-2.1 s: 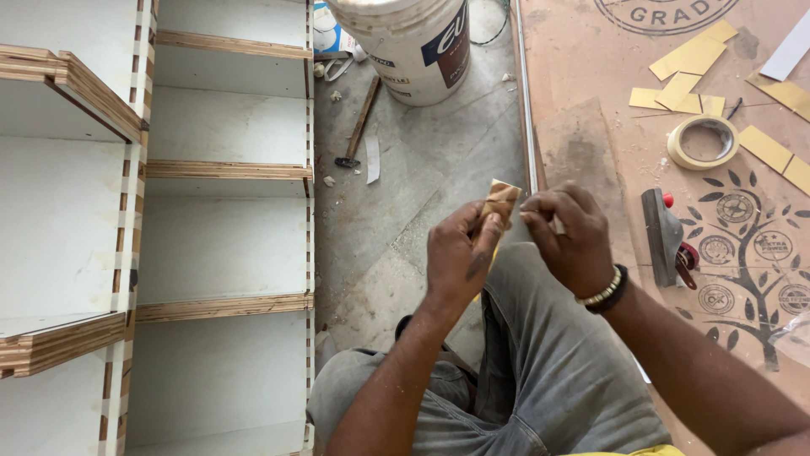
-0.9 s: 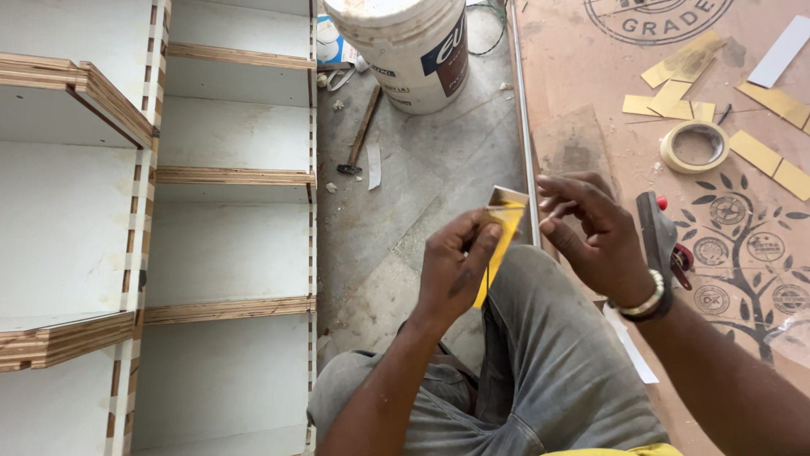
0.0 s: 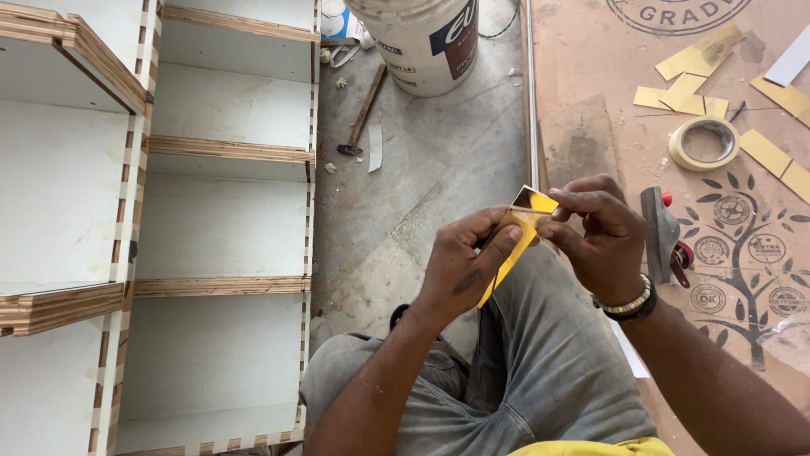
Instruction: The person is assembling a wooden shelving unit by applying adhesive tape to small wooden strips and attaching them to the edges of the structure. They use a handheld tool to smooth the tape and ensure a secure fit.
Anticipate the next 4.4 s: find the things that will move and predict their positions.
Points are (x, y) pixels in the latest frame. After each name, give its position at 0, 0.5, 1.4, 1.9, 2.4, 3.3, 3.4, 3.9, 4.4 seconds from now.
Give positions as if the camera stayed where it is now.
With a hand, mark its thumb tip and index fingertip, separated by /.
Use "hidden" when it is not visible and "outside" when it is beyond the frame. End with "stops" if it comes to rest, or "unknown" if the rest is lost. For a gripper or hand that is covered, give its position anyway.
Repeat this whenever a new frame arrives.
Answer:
gold laminate strip: (514, 241) (500, 234) (497, 231) (461, 326) (447, 359) (119, 37) outside hidden hidden
left hand: (516, 230)/(527, 220) (497, 217)/(503, 202) (496, 231)/(498, 209) (462, 324)/(455, 288) (479, 301)/(465, 279) outside outside unknown
right hand: (543, 225)/(554, 196) outside (515, 239)/(530, 169) (477, 311)/(462, 261) (510, 354)/(470, 329) (209, 92)/(186, 24) (188, 74)/(163, 3) unknown

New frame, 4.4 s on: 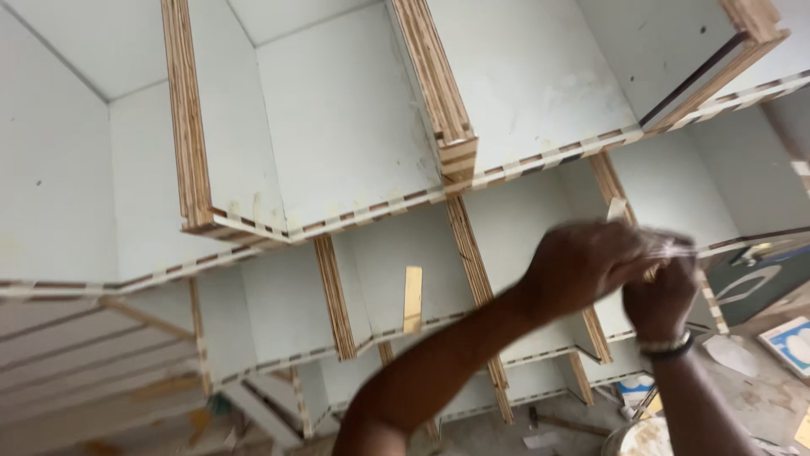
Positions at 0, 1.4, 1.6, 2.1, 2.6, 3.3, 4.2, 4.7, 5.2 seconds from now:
gold laminate strip: (658, 253) (671, 118) (678, 117) (692, 108) (693, 91) (695, 90) (685, 91) (689, 113) (691, 109)
right hand: (629, 243)/(638, 241) (667, 126)/(682, 127) (665, 129)/(681, 129) (666, 128)/(680, 132) (660, 129)/(674, 132) (662, 128)/(675, 133) (671, 134)/(684, 120) (622, 318)/(624, 319) (576, 335)/(586, 329)

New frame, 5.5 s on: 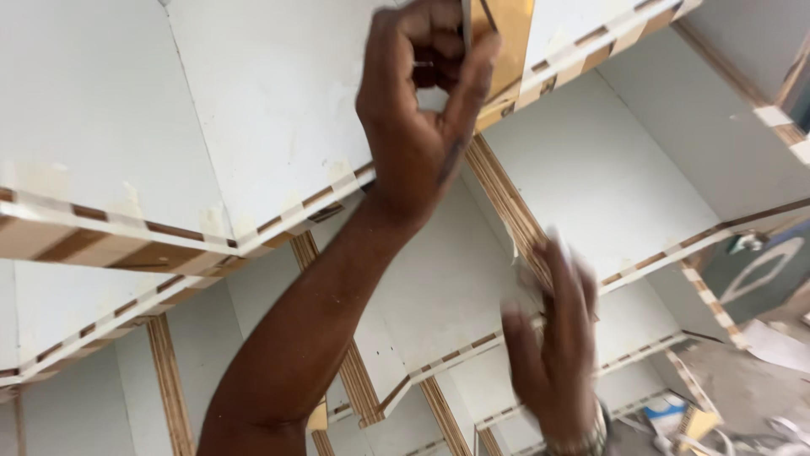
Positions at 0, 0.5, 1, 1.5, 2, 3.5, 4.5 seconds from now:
gold laminate strip: (504, 44) (522, 15) (515, 25) (524, 54) (520, 55) hidden outside
left hand: (490, 44)/(458, 17) (502, 76)/(458, 37) (504, 74)/(454, 37) (505, 78)/(454, 39) (505, 75)/(455, 34) outside/(371, 434) outside
right hand: (516, 313)/(552, 258) (455, 204)/(498, 121) (478, 203)/(512, 107) (509, 119)/(521, 117) (512, 119)/(530, 113) (357, 382)/(365, 385) outside

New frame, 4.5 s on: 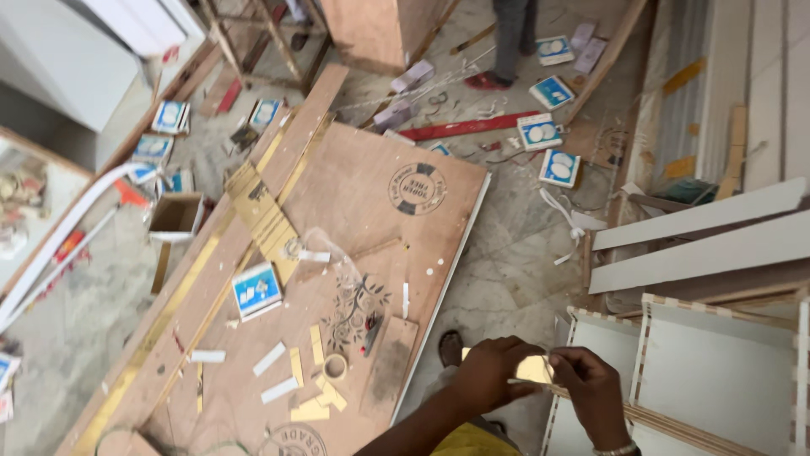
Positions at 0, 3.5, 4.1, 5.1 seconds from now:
gold laminate strip: (525, 367) (388, 360) (387, 360) (394, 361)
left hand: (538, 393)/(541, 352) (393, 354)/(385, 367) (395, 358)/(384, 366) (388, 352)/(383, 362)
right hand: (555, 359)/(553, 356) (363, 292)/(348, 290) (374, 300)/(357, 297) (374, 330)/(368, 331)

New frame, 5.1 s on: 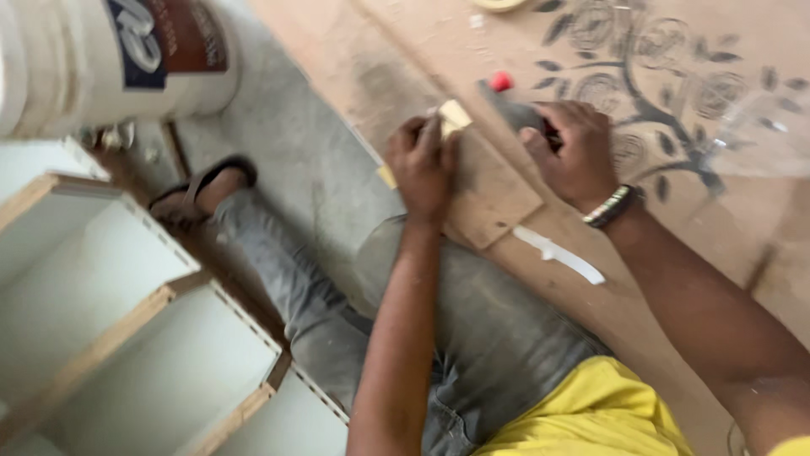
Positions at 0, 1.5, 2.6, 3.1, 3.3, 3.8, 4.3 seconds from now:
hand plane with red knob: (521, 120) (493, 95) (504, 109) (494, 89) (512, 110) (499, 96) (483, 71)
left hand: (454, 135)/(435, 112) (469, 122)/(448, 104) stops
right hand: (525, 131)/(535, 108) (471, 52)/(494, 64) (484, 74)/(505, 85) (485, 68)/(507, 80) (498, 80)/(515, 93) (474, 52)/(494, 67) (468, 38)/(491, 50)

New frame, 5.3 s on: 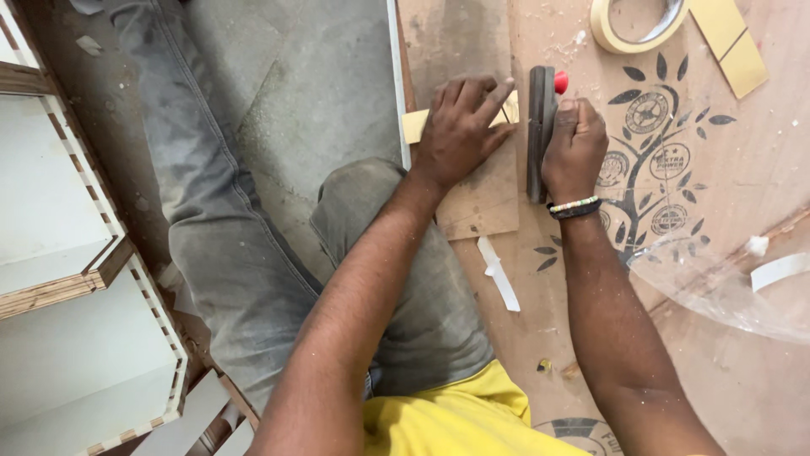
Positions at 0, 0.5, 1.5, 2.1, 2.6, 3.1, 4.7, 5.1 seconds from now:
gold laminate strip: (461, 118) (457, 120) (455, 121) (460, 117) (455, 123) (460, 148) hidden hidden
hand plane with red knob: (543, 133) (528, 124) (522, 58) (554, 142) (552, 141) (534, 152) (528, 141) (528, 141)
left hand: (510, 128)/(508, 84) (510, 127)/(507, 95) (509, 127)/(508, 95) (509, 128)/(501, 78) (508, 122)/(500, 98) (511, 164)/(507, 126) unknown
right hand: (568, 97)/(562, 120) (551, 83)/(550, 109) (547, 6)/(549, 37) (581, 105)/(574, 132) (580, 105)/(571, 131) (562, 116)/(557, 136) (294, 242)/(296, 182) unknown

